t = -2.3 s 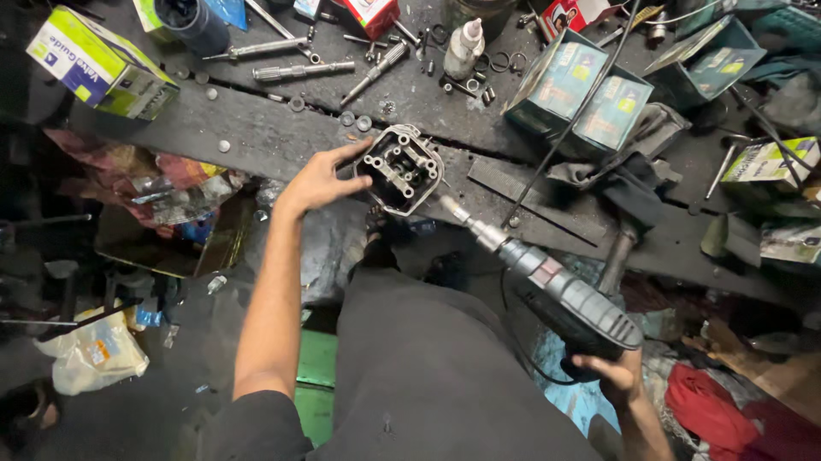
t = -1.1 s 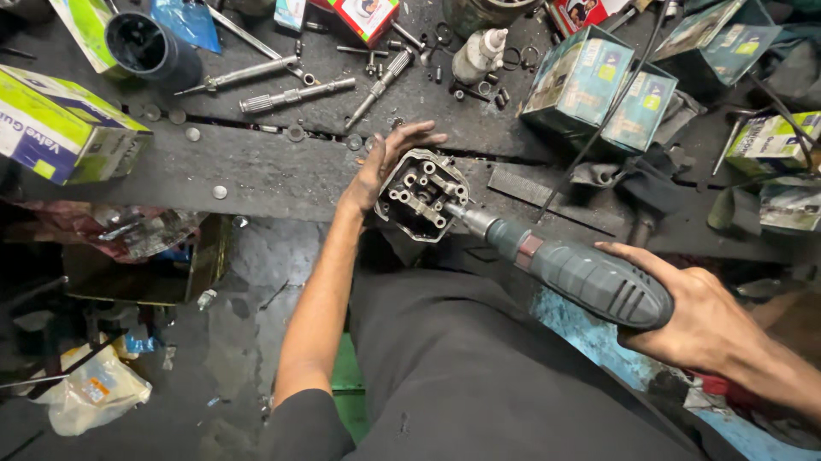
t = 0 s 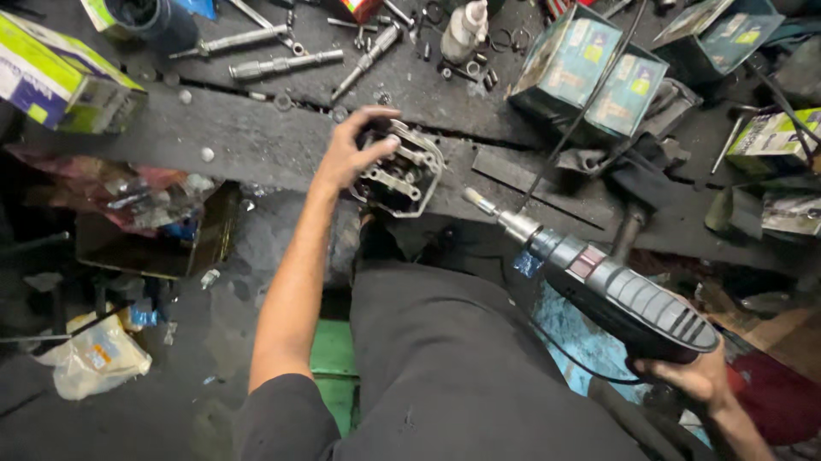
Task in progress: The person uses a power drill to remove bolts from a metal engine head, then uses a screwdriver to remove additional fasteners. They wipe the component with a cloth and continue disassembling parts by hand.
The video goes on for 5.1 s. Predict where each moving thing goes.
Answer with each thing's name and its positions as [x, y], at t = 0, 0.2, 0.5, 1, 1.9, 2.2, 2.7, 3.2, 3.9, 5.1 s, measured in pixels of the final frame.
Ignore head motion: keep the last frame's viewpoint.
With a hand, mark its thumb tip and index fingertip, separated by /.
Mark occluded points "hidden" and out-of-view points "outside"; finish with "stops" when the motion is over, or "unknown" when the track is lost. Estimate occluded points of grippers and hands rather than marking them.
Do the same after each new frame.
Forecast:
grey corded power drill: [609, 288] [600, 297] [598, 289] [586, 297] [548, 260] [562, 235] [561, 239] [544, 260] [586, 281] [550, 262]
metal engine cylinder head: [398, 169] [380, 156] [403, 150] [410, 162] [422, 173] [420, 169] [423, 171] [416, 178] [392, 151] [392, 154]
left hand: [393, 146]/[393, 117] [340, 153]/[337, 145] [343, 166]/[339, 156] [414, 115]/[416, 81] [409, 135]/[418, 122] [408, 135]/[415, 120] [410, 138]/[415, 124] [408, 153]/[411, 111] [417, 205]/[345, 144] [357, 172]/[351, 150]
right hand: [651, 365]/[650, 311] [633, 375]/[633, 334] [633, 368]/[636, 320] [619, 373]/[627, 312] [589, 326]/[584, 248] [612, 301]/[592, 216] [609, 303]/[587, 216] [608, 311]/[570, 224] [598, 361]/[591, 333] [578, 336]/[576, 291]

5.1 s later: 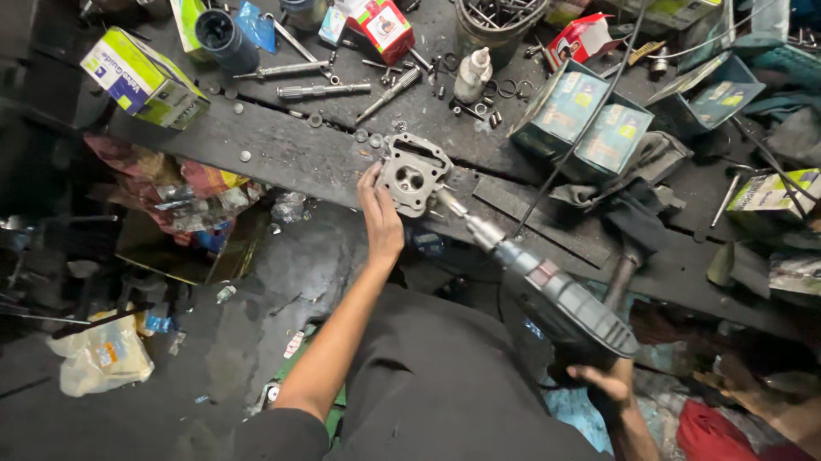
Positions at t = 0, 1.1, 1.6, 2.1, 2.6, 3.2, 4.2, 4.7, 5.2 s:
grey corded power drill: [554, 295] [491, 197] [515, 184] [498, 176] [524, 278] [581, 259] [495, 235] [476, 222] [460, 210]
metal engine cylinder head: [413, 175] [419, 193] [420, 185] [432, 190] [433, 188] [397, 182] [402, 210] [423, 216] [414, 210]
left hand: [380, 187]/[377, 168] [410, 233]/[404, 154] [408, 228]/[395, 154] [436, 154]/[441, 141] [430, 154]/[436, 138] [362, 209]/[351, 204] [420, 255]/[366, 205] [446, 257]/[385, 197] [440, 251]/[381, 206]
right hand: [575, 372]/[577, 326] [540, 251]/[511, 162] [581, 235]/[540, 146] [567, 212]/[528, 139] [558, 349]/[560, 259] [610, 341]/[610, 309] [509, 270]/[476, 211] unknown

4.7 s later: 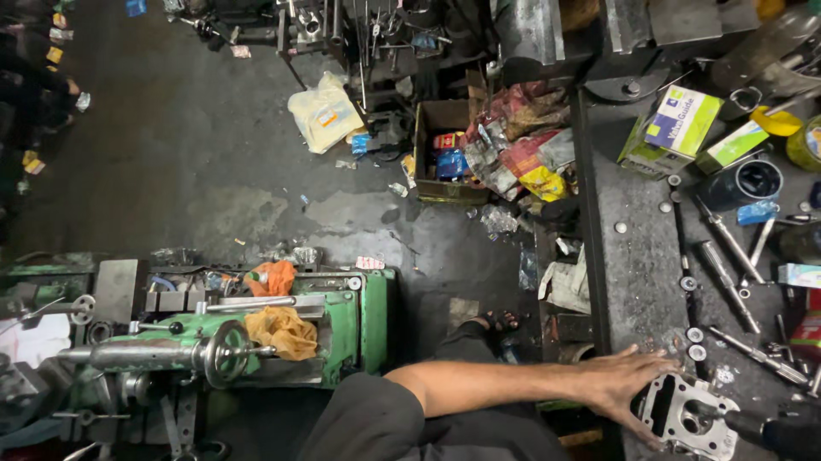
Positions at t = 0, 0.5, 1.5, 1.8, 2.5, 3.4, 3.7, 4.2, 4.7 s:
metal engine cylinder head: [690, 417] [693, 406] [703, 381] [719, 388] [727, 374] [748, 354] [749, 343] [755, 353] [748, 353]
left hand: [654, 456]/[683, 361] [659, 447]/[672, 359] [644, 382]/[730, 330] [653, 395]/[742, 347] [675, 402]/[726, 327] [768, 341]/[754, 329] [813, 332]/[794, 320] [820, 345]/outside outside/[811, 349]

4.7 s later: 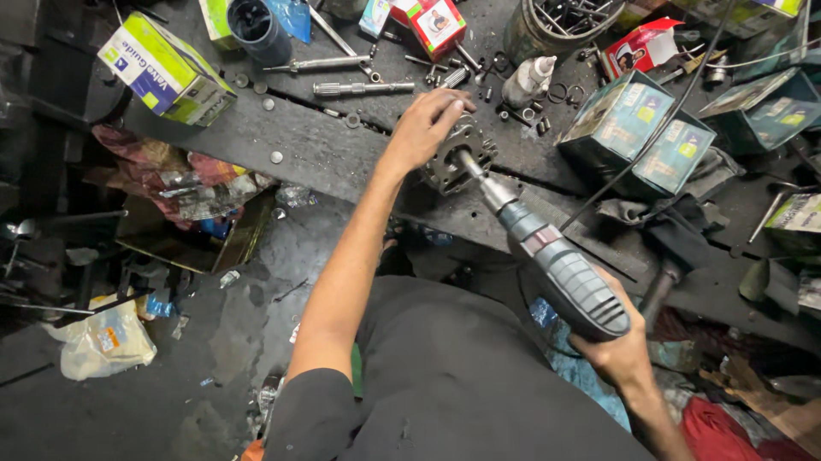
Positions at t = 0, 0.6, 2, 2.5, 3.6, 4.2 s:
metal engine cylinder head: [457, 154] [455, 153] [449, 151] [451, 151] [427, 160] [430, 155]
left hand: [457, 104]/[465, 107] [454, 102]/[462, 108] [453, 101]/[461, 105] [450, 100]/[457, 102] [395, 167]/[379, 150] [431, 131]/[424, 112]
right hand: [578, 332]/[597, 273] [576, 327]/[589, 285] [572, 324]/[570, 289] [565, 318]/[558, 307] [574, 337]/[568, 299] [573, 349]/[586, 299]

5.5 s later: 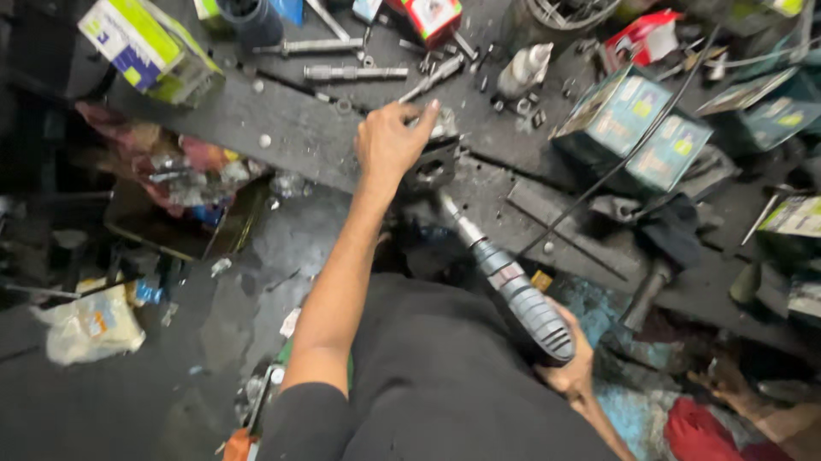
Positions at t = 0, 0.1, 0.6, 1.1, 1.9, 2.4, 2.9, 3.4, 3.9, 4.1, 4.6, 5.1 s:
grey corded power drill: [516, 295] [526, 304] [509, 293] [508, 295] [514, 284] [509, 288] [510, 284] [504, 292] [500, 288] [487, 290] [499, 286] [496, 302]
right hand: [532, 358]/[550, 302] [541, 360]/[556, 306] [523, 337]/[538, 291] [512, 347]/[531, 295] [535, 354]/[544, 302] [526, 348]/[533, 291] [513, 342]/[532, 284] [515, 351]/[526, 288] [507, 335]/[526, 285] [497, 343]/[521, 288] [510, 332]/[526, 282] [499, 356]/[525, 300]

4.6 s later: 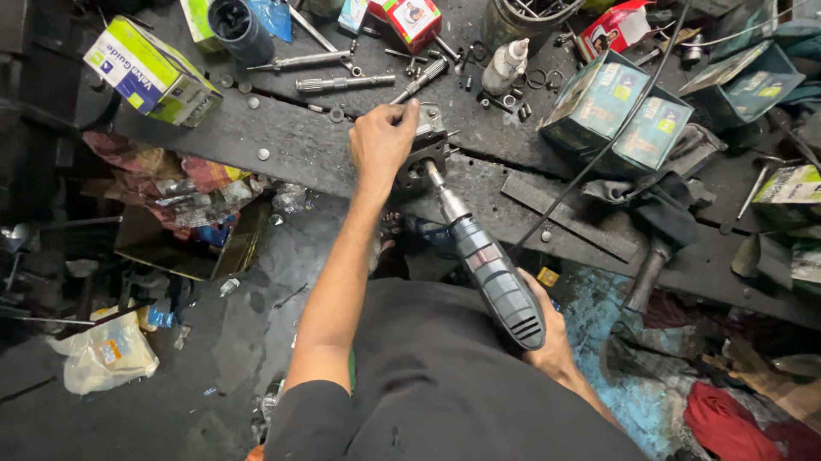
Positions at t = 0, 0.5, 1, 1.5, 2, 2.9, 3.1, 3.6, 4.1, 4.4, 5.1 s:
grey corded power drill: [494, 275] [492, 292] [517, 294] [500, 294] [507, 278] [476, 281] [481, 276] [573, 270] [537, 240] [536, 175] [482, 231]
metal engine cylinder head: [422, 149] [421, 150] [423, 151] [421, 150] [421, 151] [418, 151] [419, 143] [412, 146] [412, 163] [416, 165] [401, 160]
left hand: [414, 101]/[405, 110] [414, 104]/[407, 110] [415, 105]/[408, 112] [414, 108]/[406, 116] [412, 107]/[405, 114] [409, 107]/[395, 125] [410, 99]/[395, 121] [360, 121]/[378, 144] [349, 133]/[370, 131] [354, 140]/[358, 141] [346, 144]/[355, 135]
right hand: [508, 320]/[519, 269] [499, 345]/[520, 287] [531, 347]/[539, 290] [509, 339]/[530, 286] [529, 329]/[531, 280] [490, 338]/[507, 266] [493, 327]/[511, 268] [584, 348]/[578, 323] [596, 315]/[579, 226] [634, 217]/[552, 143] [536, 305]/[513, 205]

